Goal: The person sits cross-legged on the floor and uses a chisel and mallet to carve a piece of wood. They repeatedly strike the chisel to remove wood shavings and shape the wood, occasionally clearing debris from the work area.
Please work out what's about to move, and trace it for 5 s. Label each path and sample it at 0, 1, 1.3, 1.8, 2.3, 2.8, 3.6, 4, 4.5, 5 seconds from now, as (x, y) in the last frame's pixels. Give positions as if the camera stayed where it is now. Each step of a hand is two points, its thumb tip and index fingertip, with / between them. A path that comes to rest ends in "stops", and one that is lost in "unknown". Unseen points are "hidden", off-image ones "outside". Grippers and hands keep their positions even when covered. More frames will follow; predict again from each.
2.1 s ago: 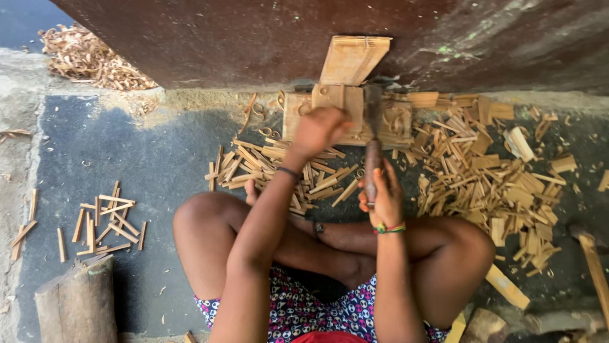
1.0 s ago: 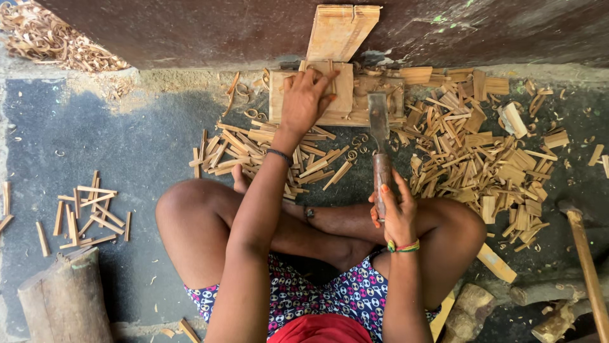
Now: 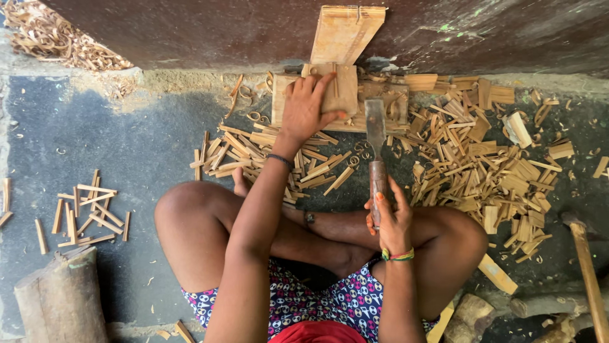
wide chisel with wooden handle: (377, 162) (371, 161) (361, 165) (353, 162) (354, 162) (349, 155) (346, 132) (334, 131) (391, 152) (381, 160)
left hand: (346, 116)/(331, 73) (341, 105)/(329, 63) (380, 138)/(378, 102) (387, 153)/(368, 150) (388, 151)/(366, 149) (384, 141)/(368, 141) (382, 117)/(379, 113) (364, 110)/(353, 106) (344, 111)/(338, 91) (346, 104)/(343, 92)
right hand: (378, 194)/(384, 174) (373, 196)/(380, 174) (366, 195)/(370, 174) (364, 190)/(363, 173) (366, 189)/(364, 172) (358, 182)/(358, 166) (346, 152)/(351, 137) (342, 152)/(339, 139) (387, 181)/(390, 168) (381, 190)/(386, 174)

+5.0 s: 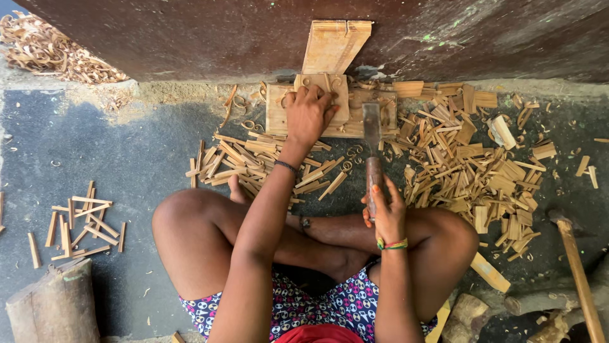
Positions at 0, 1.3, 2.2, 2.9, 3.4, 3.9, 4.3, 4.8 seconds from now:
wide chisel with wooden handle: (373, 159) (345, 165) (346, 163) (338, 150) (336, 134) (357, 146) (355, 167) (354, 164)
left hand: (338, 107)/(334, 96) (377, 149)/(361, 148) (377, 147)/(356, 148) (371, 138)/(356, 137) (373, 114)/(360, 115) (396, 126)/(382, 124) (388, 151)/(376, 148) (385, 146)/(374, 144)
right hand: (374, 188)/(378, 173) (355, 192)/(354, 179) (354, 192)/(353, 179) (340, 180)/(341, 172) (337, 157)/(338, 152) (363, 169)/(361, 161) (367, 194)/(365, 183) (366, 189)/(363, 180)

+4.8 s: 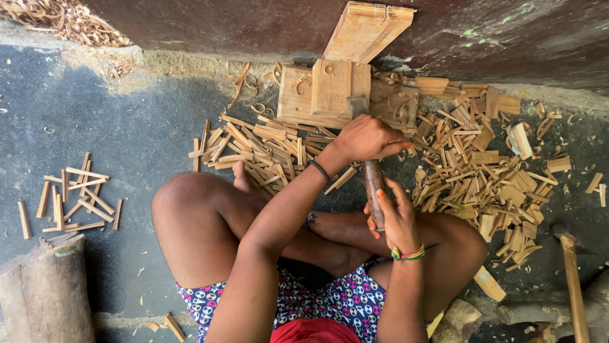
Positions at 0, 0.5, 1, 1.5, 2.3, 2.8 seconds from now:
wide chisel with wooden handle: (369, 163) (367, 159) (358, 150) (359, 126) (457, 180) (427, 191)
thin wooden stick: (349, 79) (349, 79) (349, 79) (354, 78) (362, 75) (246, 144)
left hand: (406, 148)/(393, 144) (404, 142)/(385, 143) (396, 135)/(382, 133) (398, 105)/(398, 102) (370, 98)/(353, 82) (244, 166)/(233, 165)
right hand: (379, 191)/(376, 180) (373, 190)/(372, 181) (359, 181)/(360, 174) (357, 151)/(360, 144) (437, 206)/(436, 202) (414, 213)/(419, 210)

